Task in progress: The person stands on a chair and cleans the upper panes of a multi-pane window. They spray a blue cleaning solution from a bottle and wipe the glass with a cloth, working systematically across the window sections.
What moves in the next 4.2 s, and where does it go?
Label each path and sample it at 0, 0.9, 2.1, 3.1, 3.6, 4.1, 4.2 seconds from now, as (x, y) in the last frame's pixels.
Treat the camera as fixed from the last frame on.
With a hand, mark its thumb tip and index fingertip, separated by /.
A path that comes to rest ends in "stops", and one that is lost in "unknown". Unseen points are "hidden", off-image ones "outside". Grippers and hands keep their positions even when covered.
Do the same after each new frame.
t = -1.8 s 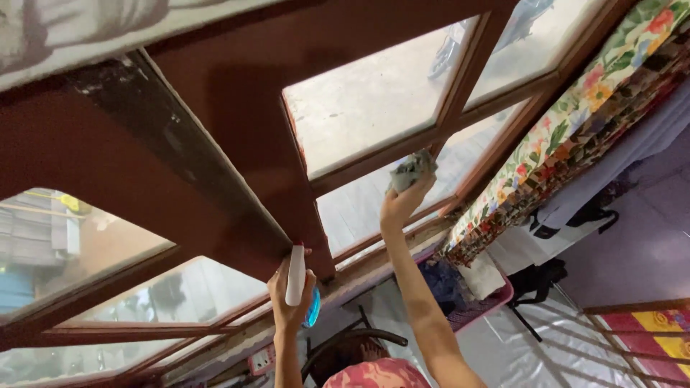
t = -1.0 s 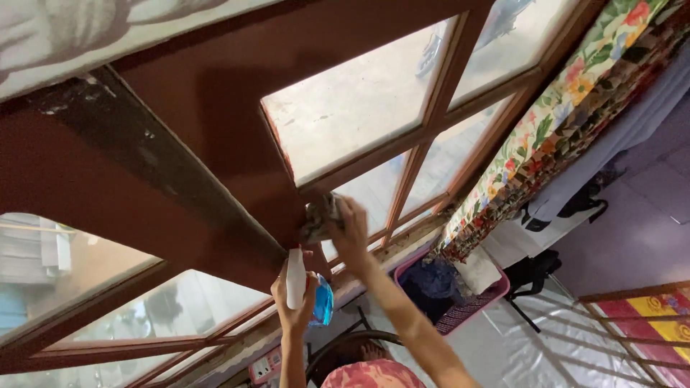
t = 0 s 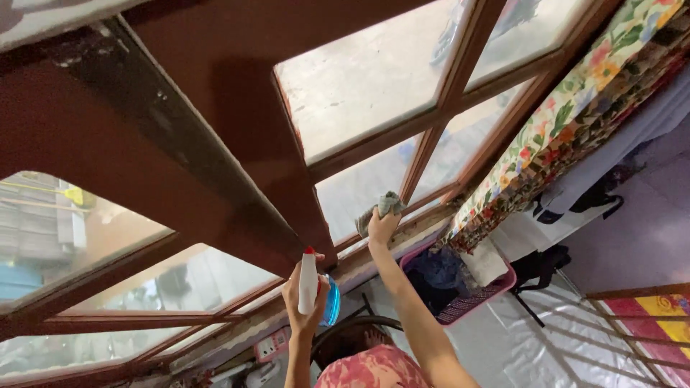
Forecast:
spray bottle of blue cleaner: (319, 293) (305, 305) (330, 285) (343, 267) (351, 257) (338, 271) (335, 277)
grey-green cloth: (381, 211) (356, 233) (396, 163) (395, 218) (407, 249) (371, 201) (363, 183)
left hand: (326, 275)/(322, 258) (308, 288)/(311, 271) (329, 266)/(326, 250) (357, 248)/(348, 230) (367, 239)/(357, 224) (348, 245)/(337, 233) (339, 248)/(329, 237)
right hand: (379, 205)/(391, 198) (360, 234)/(359, 237) (377, 168)/(421, 156) (386, 212)/(398, 206) (399, 244)/(408, 235) (366, 196)/(389, 192) (355, 189)/(373, 176)

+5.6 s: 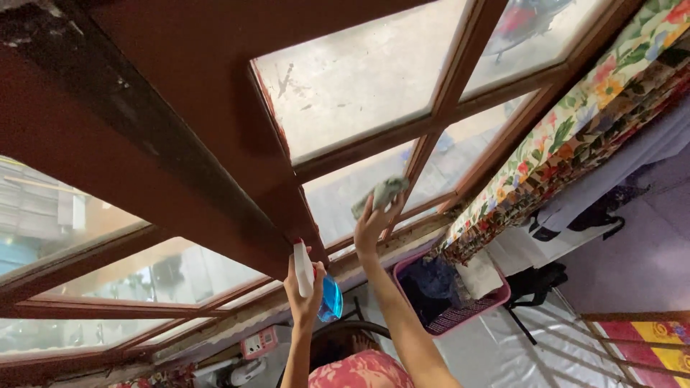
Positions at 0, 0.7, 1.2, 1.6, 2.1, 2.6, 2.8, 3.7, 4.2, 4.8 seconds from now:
spray bottle of blue cleaner: (319, 287) (319, 290) (314, 295) (307, 300) (301, 295) (297, 293) (295, 292) (295, 301) (301, 289) (298, 299)
grey-green cloth: (381, 197) (381, 209) (342, 196) (341, 212) (333, 225) (323, 195) (327, 212) (332, 194) (318, 199) (325, 207)
left hand: (320, 263)/(311, 248) (321, 268)/(310, 252) (317, 270)/(308, 254) (309, 276)/(300, 259) (304, 274)/(293, 258) (305, 274)/(294, 253) (299, 270)/(291, 254) (300, 276)/(292, 259) (304, 265)/(298, 252) (299, 280)/(292, 263)
right hand: (373, 194)/(393, 184) (370, 207)/(384, 195) (334, 211)/(331, 204) (337, 224)/(333, 218) (332, 230)/(331, 229) (312, 197)/(313, 200) (320, 217)/(322, 219) (339, 197)/(338, 191) (323, 207)/(320, 199) (331, 220)/(335, 204)

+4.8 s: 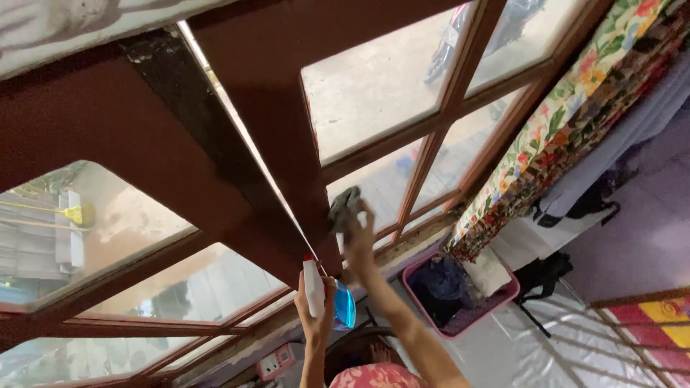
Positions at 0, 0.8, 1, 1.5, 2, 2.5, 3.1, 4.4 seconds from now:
spray bottle of blue cleaner: (331, 297) (325, 306) (332, 299) (334, 291) (334, 292) (331, 289) (323, 230) (319, 234)
grey-green cloth: (345, 209) (377, 211) (353, 233) (347, 240) (351, 244) (387, 233) (385, 241) (428, 85)
left hand: (331, 279)/(321, 264) (329, 286)/(321, 269) (334, 280)/(326, 265) (335, 276)/(327, 262) (336, 277)/(328, 263) (336, 268)/(333, 256) (345, 196)/(336, 176) (327, 194)/(314, 177)
right hand: (352, 221)/(355, 206) (372, 229)/(379, 210) (356, 246)/(354, 225) (350, 253)/(350, 229) (347, 254)/(349, 239) (390, 229)/(398, 218) (390, 239)/(396, 222) (404, 102)/(422, 85)

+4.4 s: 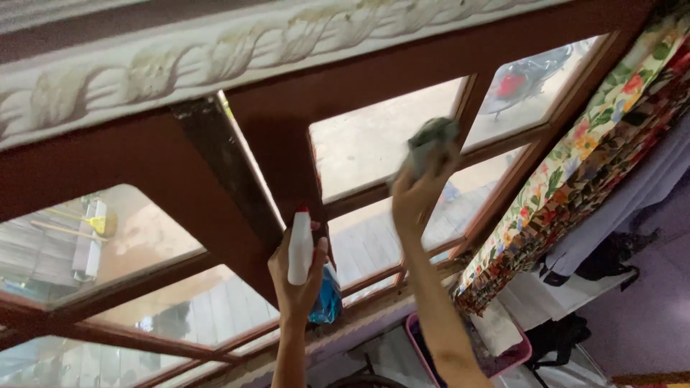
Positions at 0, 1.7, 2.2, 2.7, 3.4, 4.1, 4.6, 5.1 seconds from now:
spray bottle of blue cleaner: (314, 276) (300, 295) (294, 309) (279, 324) (281, 326) (297, 305) (276, 324) (175, 375)
grey-green cloth: (430, 147) (345, 178) (340, 188) (355, 180) (445, 144) (393, 133) (461, 111) (358, 238)
left hand: (326, 239)/(315, 222) (305, 268)/(293, 245) (296, 282)/(280, 261) (280, 295)/(265, 278) (281, 297)/(265, 282) (297, 278)/(281, 262) (271, 293)/(256, 277) (174, 334)/(157, 319)
right hand: (408, 159)/(425, 146) (357, 183)/(369, 164) (353, 199)/(367, 174) (367, 185)/(375, 173) (419, 169)/(451, 149) (390, 145)/(411, 136) (437, 131)/(461, 109) (346, 249)/(370, 230)

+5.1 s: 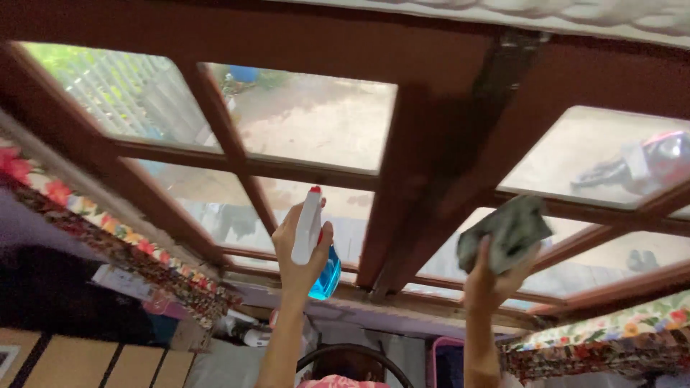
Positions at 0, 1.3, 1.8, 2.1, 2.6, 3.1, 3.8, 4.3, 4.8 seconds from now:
spray bottle of blue cleaner: (317, 252) (226, 242) (223, 255) (206, 250) (207, 250) (237, 267) (250, 290) (253, 288) (245, 292)
grey-green cloth: (503, 234) (304, 171) (305, 154) (294, 166) (286, 120) (318, 119) (334, 166) (350, 169) (294, 110)
left hand: (329, 222)/(323, 204) (240, 216)/(230, 194) (232, 226)/(228, 207) (217, 221)/(209, 204) (219, 224)/(212, 205) (240, 236)/(234, 225) (247, 263)/(244, 251) (250, 263)/(247, 251) (242, 268)/(237, 255)
right hand: (486, 237)/(521, 233) (306, 177)/(300, 178) (313, 156)/(302, 152) (298, 165)/(292, 167) (269, 140)/(279, 121) (305, 142)/(311, 145) (335, 168)/(338, 162) (351, 174)/(357, 163) (282, 131)/(294, 112)

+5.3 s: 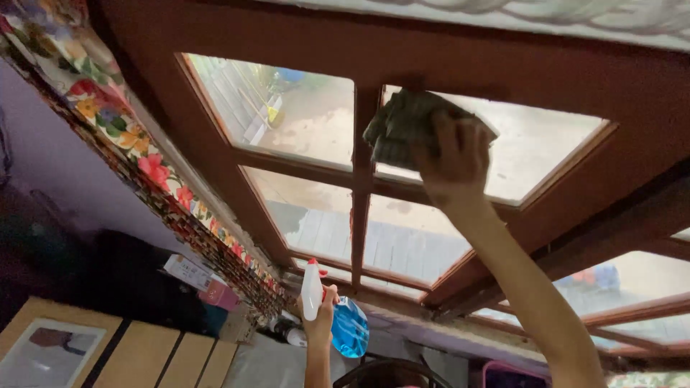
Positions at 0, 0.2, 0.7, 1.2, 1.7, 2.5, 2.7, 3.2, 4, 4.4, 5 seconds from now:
spray bottle of blue cleaner: (336, 314) (336, 313) (292, 247) (290, 229) (265, 285) (258, 315) (258, 317) (259, 321) (280, 310) (284, 311) (276, 310)
grey-green cloth: (424, 131) (405, 181) (401, 187) (375, 194) (282, 101) (250, 136) (236, 111) (229, 87) (316, 137) (314, 148) (229, 88)
left hand: (334, 286)/(332, 284) (332, 287)/(332, 295) (302, 222)/(296, 204) (297, 199)/(292, 180) (259, 255)/(245, 233) (245, 288)/(231, 276) (246, 289)/(230, 277) (249, 291)/(233, 279) (273, 284)/(255, 264) (278, 283)/(259, 263) (270, 279)/(255, 263)
right hand: (415, 135)/(423, 141) (400, 184)/(394, 185) (394, 192)/(399, 194) (372, 198)/(376, 200) (282, 120)/(285, 119) (230, 139)/(258, 138) (231, 109)/(230, 122) (233, 87)/(235, 100) (327, 138)/(316, 130) (312, 146)/(316, 129) (242, 96)/(225, 80)

